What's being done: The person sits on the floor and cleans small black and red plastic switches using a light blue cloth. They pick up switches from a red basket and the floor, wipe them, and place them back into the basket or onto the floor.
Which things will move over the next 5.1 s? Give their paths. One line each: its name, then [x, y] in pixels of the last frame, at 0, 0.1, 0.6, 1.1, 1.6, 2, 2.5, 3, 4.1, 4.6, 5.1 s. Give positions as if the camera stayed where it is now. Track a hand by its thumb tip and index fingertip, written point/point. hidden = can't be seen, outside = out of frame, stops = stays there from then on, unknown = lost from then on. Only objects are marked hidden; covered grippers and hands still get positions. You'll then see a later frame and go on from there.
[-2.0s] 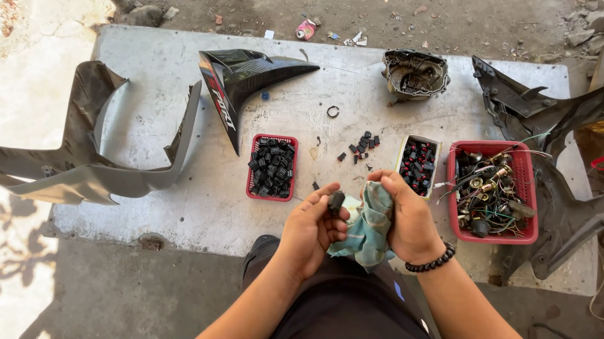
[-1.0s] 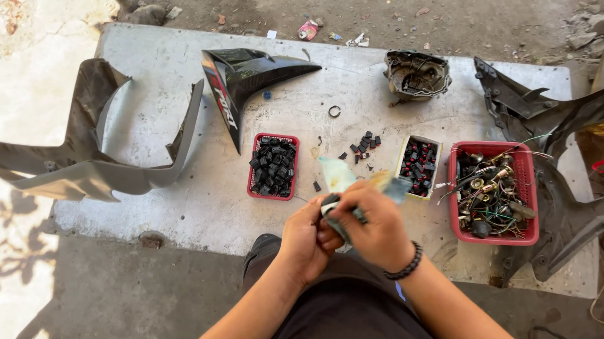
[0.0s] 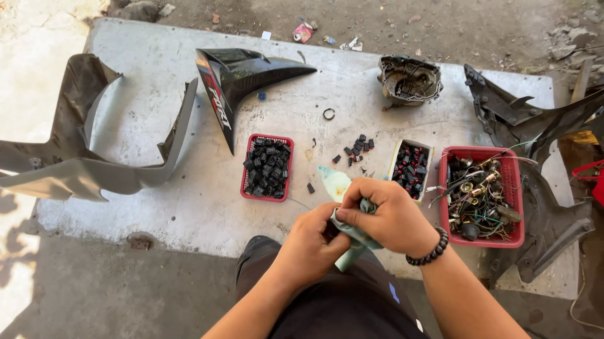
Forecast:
light blue cloth: [349, 217] [358, 223] [352, 229] [355, 212] [346, 219] [350, 224] [362, 227] [355, 234] [328, 221] [293, 210] [314, 231]
black plastic switch: [333, 218] [339, 220] [331, 218] [330, 210] [331, 212] [336, 209] [336, 208] [343, 208] [311, 204] [281, 190] hidden
left hand: [350, 234]/[352, 215] [348, 230]/[344, 215] [348, 222]/[340, 207] [339, 215]/[328, 195] [339, 214]/[334, 203] [336, 219]/[335, 200] [325, 208]/[343, 195] [340, 208]/[352, 197] [319, 214]/[311, 198] [284, 195]/[279, 200] [307, 200]/[307, 200]
right hand: [339, 211]/[347, 214] [352, 200]/[359, 203] [339, 206]/[347, 206] [354, 186]/[359, 190] [341, 202]/[349, 202] [350, 204]/[353, 200] [368, 197]/[371, 199] [351, 196]/[358, 208] [317, 197]/[315, 195] [287, 188]/[288, 193] [309, 196]/[321, 194]

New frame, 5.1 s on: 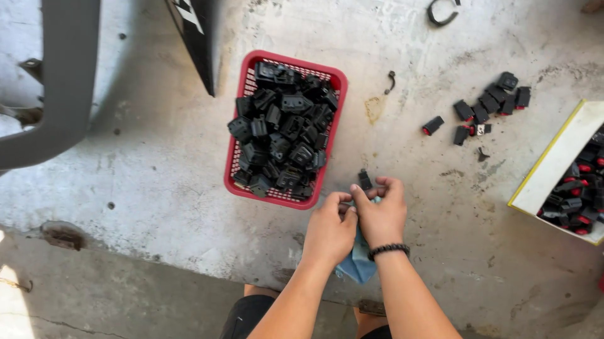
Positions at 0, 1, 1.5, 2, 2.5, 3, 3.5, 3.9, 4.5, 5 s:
light blue cloth: [357, 259] outside hidden hidden hidden hidden hidden hidden hidden outside
black switch with red button: [364, 180] outside outside outside outside hidden outside outside outside outside
left hand: [353, 210]/[352, 202] outside unknown
right hand: [355, 188]/[376, 183] outside unknown

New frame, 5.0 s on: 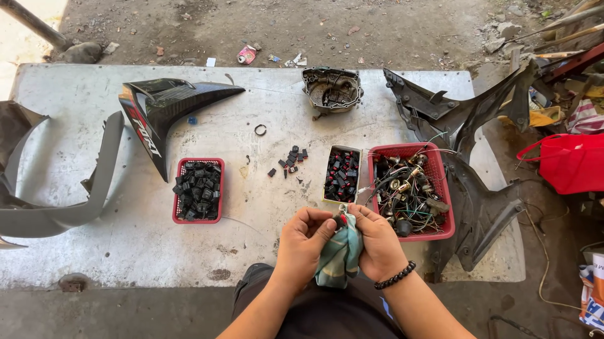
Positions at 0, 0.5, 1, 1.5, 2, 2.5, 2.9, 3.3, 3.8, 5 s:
light blue cloth: [339, 252] [339, 229] [318, 196] [329, 191] [310, 187] [296, 193] [301, 187] [312, 183] [322, 209] [334, 235]
black switch with red button: [339, 221] [333, 204] [317, 176] [327, 168] hidden hidden hidden hidden hidden hidden
black switch with red button: [285, 173] [285, 173] [285, 173] [285, 173] [285, 173] [284, 159] [295, 162] [302, 152] [314, 181] [325, 205]
left hand: [332, 226]/[332, 219] [326, 211]/[329, 202] [311, 176]/[313, 173] [321, 166]/[320, 163] [302, 173]/[301, 172] [288, 174]/[283, 175] [301, 180]/[303, 183] [309, 172]/[311, 175] [315, 208]/[321, 207] [326, 221]/[330, 225]
right hand: [354, 208]/[345, 209] [357, 190]/[347, 197] [321, 184]/[326, 184] [333, 172]/[331, 173] [312, 172]/[312, 172] [298, 173]/[299, 175] [302, 171]/[300, 170] [317, 166]/[322, 168] [321, 205]/[319, 196] [342, 204]/[331, 205]

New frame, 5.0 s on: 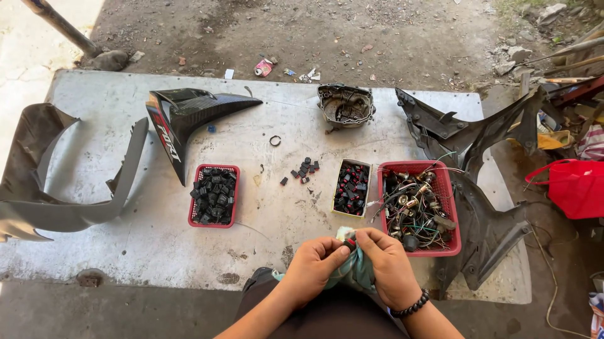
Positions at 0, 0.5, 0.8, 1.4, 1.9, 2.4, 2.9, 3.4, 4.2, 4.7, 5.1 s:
left hand: [345, 253]/[348, 257] [344, 250]/[345, 251] [345, 250]/[347, 252] [345, 249]/[347, 249] [345, 251]/[345, 257] [343, 251]/[343, 253] [342, 253]/[344, 255] [341, 252]/[343, 256] [342, 256]/[344, 257] [335, 247]/[340, 248] [340, 254]/[344, 250]
right hand: [361, 237]/[350, 236] [360, 241]/[350, 244] [361, 244]/[353, 244] [370, 234]/[354, 239] [362, 251]/[353, 250] [360, 252]/[354, 251] [358, 251]/[352, 251] [358, 254]/[352, 253] [358, 258]/[353, 259] [356, 248]/[351, 244] [356, 257]/[352, 256]

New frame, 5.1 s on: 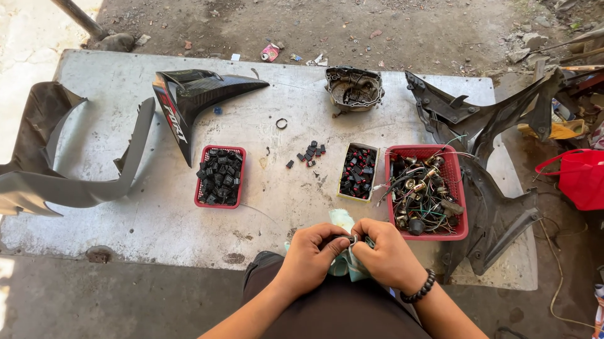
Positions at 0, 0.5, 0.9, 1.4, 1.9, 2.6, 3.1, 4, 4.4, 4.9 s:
light blue cloth: [344, 255] [349, 255] [355, 243] [356, 250] [353, 249] [362, 245] [358, 250] [353, 251] [352, 248] [352, 245]
right hand: [360, 247]/[356, 246] [357, 245]/[352, 240] [365, 232]/[360, 227] [363, 243]/[359, 235] [366, 248]/[358, 229] [374, 235]/[376, 227] [364, 245]/[360, 244] [364, 247]/[360, 247] [362, 245]/[359, 240] [363, 246]/[363, 241]

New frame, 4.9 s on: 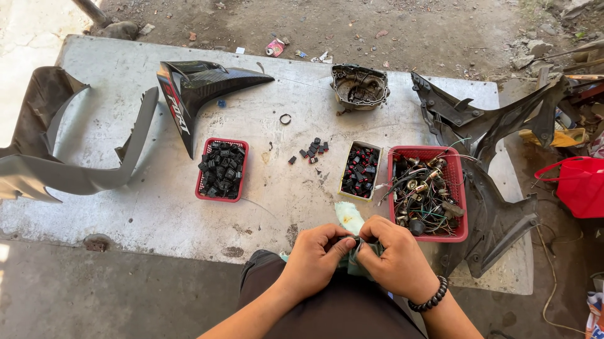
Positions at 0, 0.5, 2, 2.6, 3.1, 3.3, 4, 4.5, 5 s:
black switch with red button: [356, 241] [356, 238] [351, 240] [350, 235] [350, 236] [351, 235] [347, 230] [349, 230] [344, 228]
left hand: [349, 244]/[352, 244] [349, 242]/[351, 242] [345, 244]/[350, 241] [344, 239]/[348, 242] [343, 241]/[348, 242] [344, 238]/[348, 241] [342, 236]/[345, 238] [344, 237]/[347, 231] [345, 240]/[346, 226]
right hand: [365, 248]/[365, 243] [373, 246]/[364, 238] [363, 246]/[359, 247] [366, 235]/[362, 232] [362, 244]/[357, 242] [362, 243]/[357, 244] [358, 237]/[353, 234] [362, 235]/[356, 231] [371, 227]/[365, 227]

